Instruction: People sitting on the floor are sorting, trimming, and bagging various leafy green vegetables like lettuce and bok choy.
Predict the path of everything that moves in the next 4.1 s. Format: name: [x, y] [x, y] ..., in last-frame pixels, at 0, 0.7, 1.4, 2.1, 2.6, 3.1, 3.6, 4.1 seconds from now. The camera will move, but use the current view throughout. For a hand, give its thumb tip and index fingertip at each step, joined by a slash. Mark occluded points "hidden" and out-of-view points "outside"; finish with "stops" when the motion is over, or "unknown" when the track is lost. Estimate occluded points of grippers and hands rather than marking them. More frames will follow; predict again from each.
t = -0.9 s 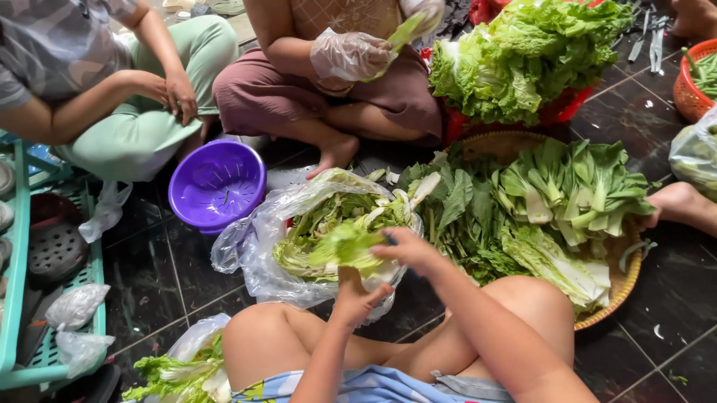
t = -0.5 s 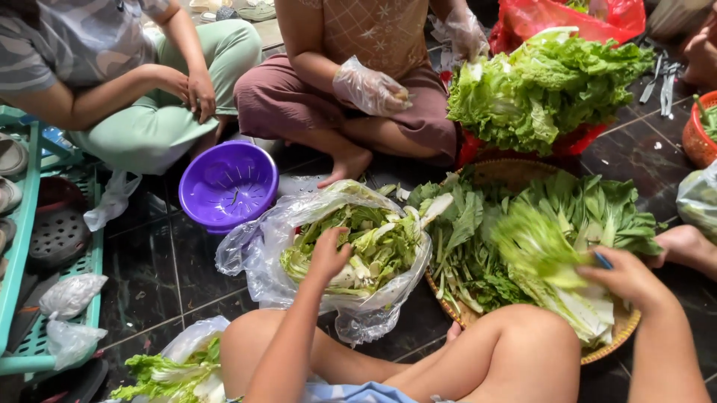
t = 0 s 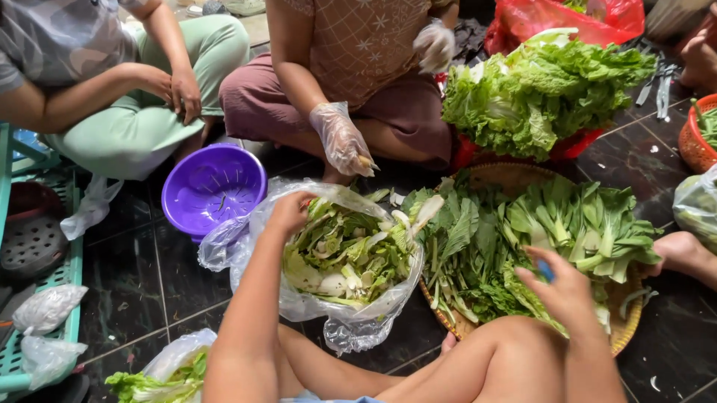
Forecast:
blue utility knife: [544, 270] [389, 299] [390, 289] [395, 311] [408, 296] [398, 272] stops
clear plastic bag of vegetable scraps: [336, 255] [327, 255] [323, 250] [325, 263] [318, 272] [299, 264] [274, 273] [277, 272]
red chili pepper: hidden hidden hidden hidden hidden hidden [312, 246] [229, 186]
left hand: [302, 213]/[317, 197] [282, 231]/[286, 238] [278, 236]/[278, 239] [322, 292]/[305, 262] [296, 264]/[295, 254] [291, 255]/[294, 240] [285, 257]/[291, 243] [292, 262]/[296, 244]
right hand: [516, 272]/[524, 249] [369, 302]/[369, 299] [371, 294]/[371, 288] [376, 324]/[368, 300] [385, 309]/[383, 291] [316, 264]/[319, 253] [323, 251]/[330, 247] [239, 190]/[242, 183]

